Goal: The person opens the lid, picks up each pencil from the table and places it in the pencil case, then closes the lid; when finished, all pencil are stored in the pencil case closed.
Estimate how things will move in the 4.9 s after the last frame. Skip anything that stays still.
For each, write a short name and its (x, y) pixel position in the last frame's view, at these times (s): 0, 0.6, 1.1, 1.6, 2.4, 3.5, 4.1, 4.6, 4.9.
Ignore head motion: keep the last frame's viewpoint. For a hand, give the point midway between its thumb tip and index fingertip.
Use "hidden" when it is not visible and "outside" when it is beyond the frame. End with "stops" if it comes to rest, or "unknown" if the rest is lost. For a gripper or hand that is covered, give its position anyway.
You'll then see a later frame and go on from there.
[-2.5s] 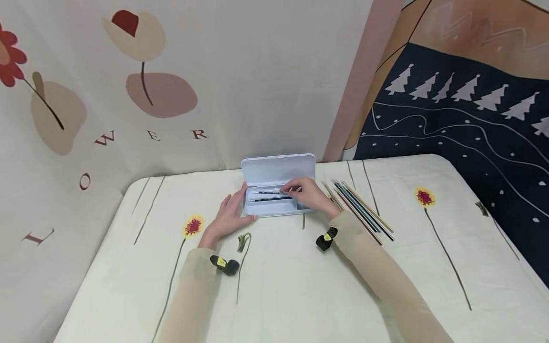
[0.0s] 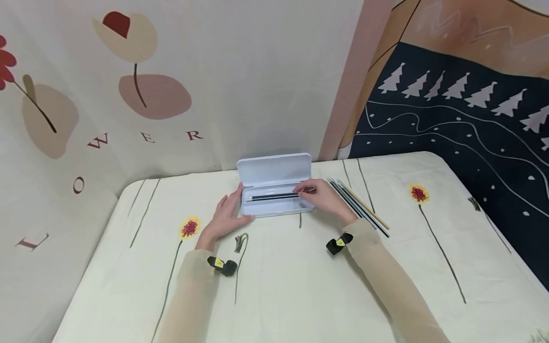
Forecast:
yellow pencil: (364, 205) (364, 205) (364, 205) (364, 205) (364, 205) (363, 204) (362, 202) (358, 201) (354, 199)
right hand: (290, 193) (312, 195) (328, 193) (342, 194) (356, 199) (356, 202) (357, 199) (354, 198) (347, 198)

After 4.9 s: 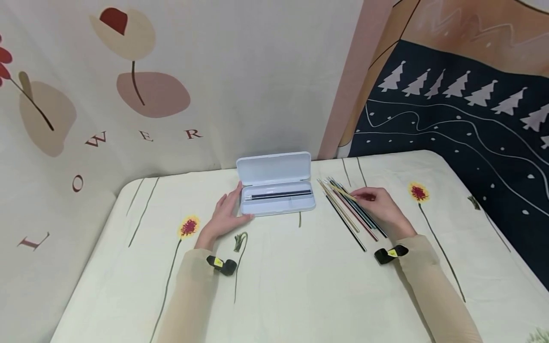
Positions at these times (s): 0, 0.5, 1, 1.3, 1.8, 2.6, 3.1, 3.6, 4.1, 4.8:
yellow pencil: (353, 198) (341, 198) (320, 195) (311, 194) (297, 193) (279, 187) stops
right hand: (347, 197) (335, 197) (319, 196) (309, 196) (294, 194) (276, 186) (271, 186) (272, 189) (277, 190) (285, 195)

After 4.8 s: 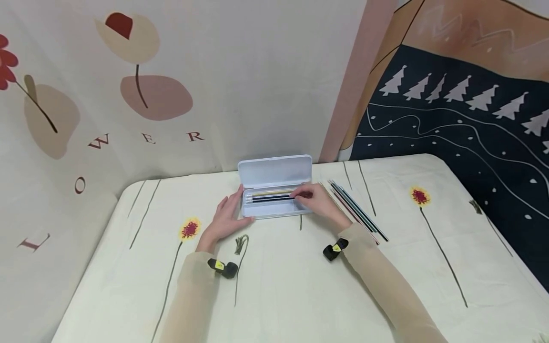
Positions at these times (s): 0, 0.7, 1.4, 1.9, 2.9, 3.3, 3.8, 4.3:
right hand: (286, 198) (304, 201) (322, 202) (336, 201) (355, 208) stops

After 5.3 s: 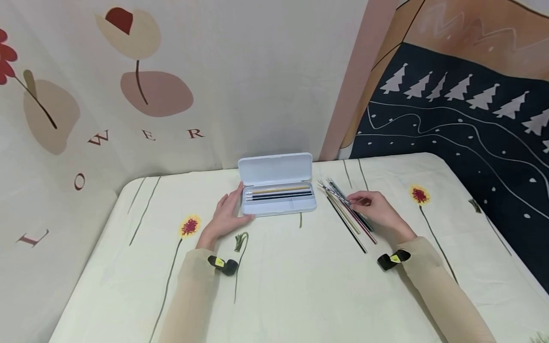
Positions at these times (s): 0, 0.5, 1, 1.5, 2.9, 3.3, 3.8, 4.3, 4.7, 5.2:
dark pencil with white pattern: (346, 202) (335, 199) (322, 195) (309, 193) (280, 189) (275, 188) (275, 190) stops
right hand: (343, 203) (333, 201) (320, 197) (309, 196) (280, 189) (273, 190) (271, 190) (272, 190) (277, 187) (282, 191)

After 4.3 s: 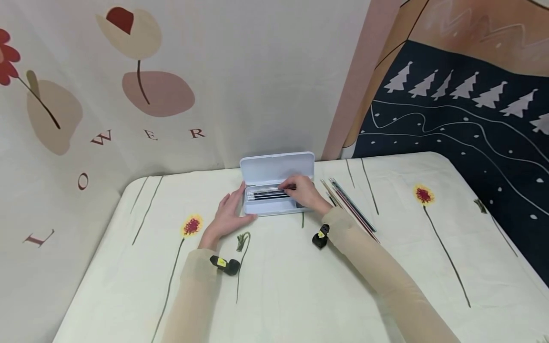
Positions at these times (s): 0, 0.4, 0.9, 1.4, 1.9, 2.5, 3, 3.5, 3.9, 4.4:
right hand: (274, 190) (279, 187) (284, 191) (286, 189) (307, 180) (327, 183) (341, 190) (344, 198) stops

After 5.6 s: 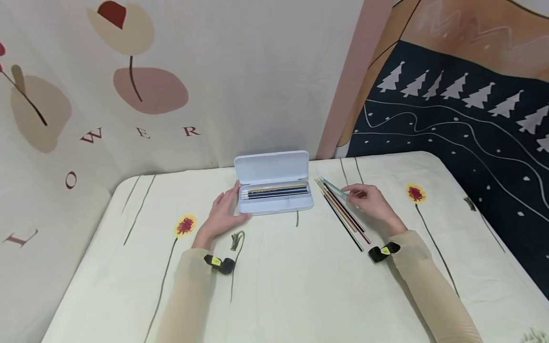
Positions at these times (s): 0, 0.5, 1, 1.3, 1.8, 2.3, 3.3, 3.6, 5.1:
teal pencil: (345, 196) (338, 194) (327, 191) (319, 191) (306, 188) (292, 187) (273, 191) stops
right hand: (339, 194) (332, 194) (325, 192) (317, 191) (304, 188) (291, 188) (268, 191) (268, 194) (288, 185)

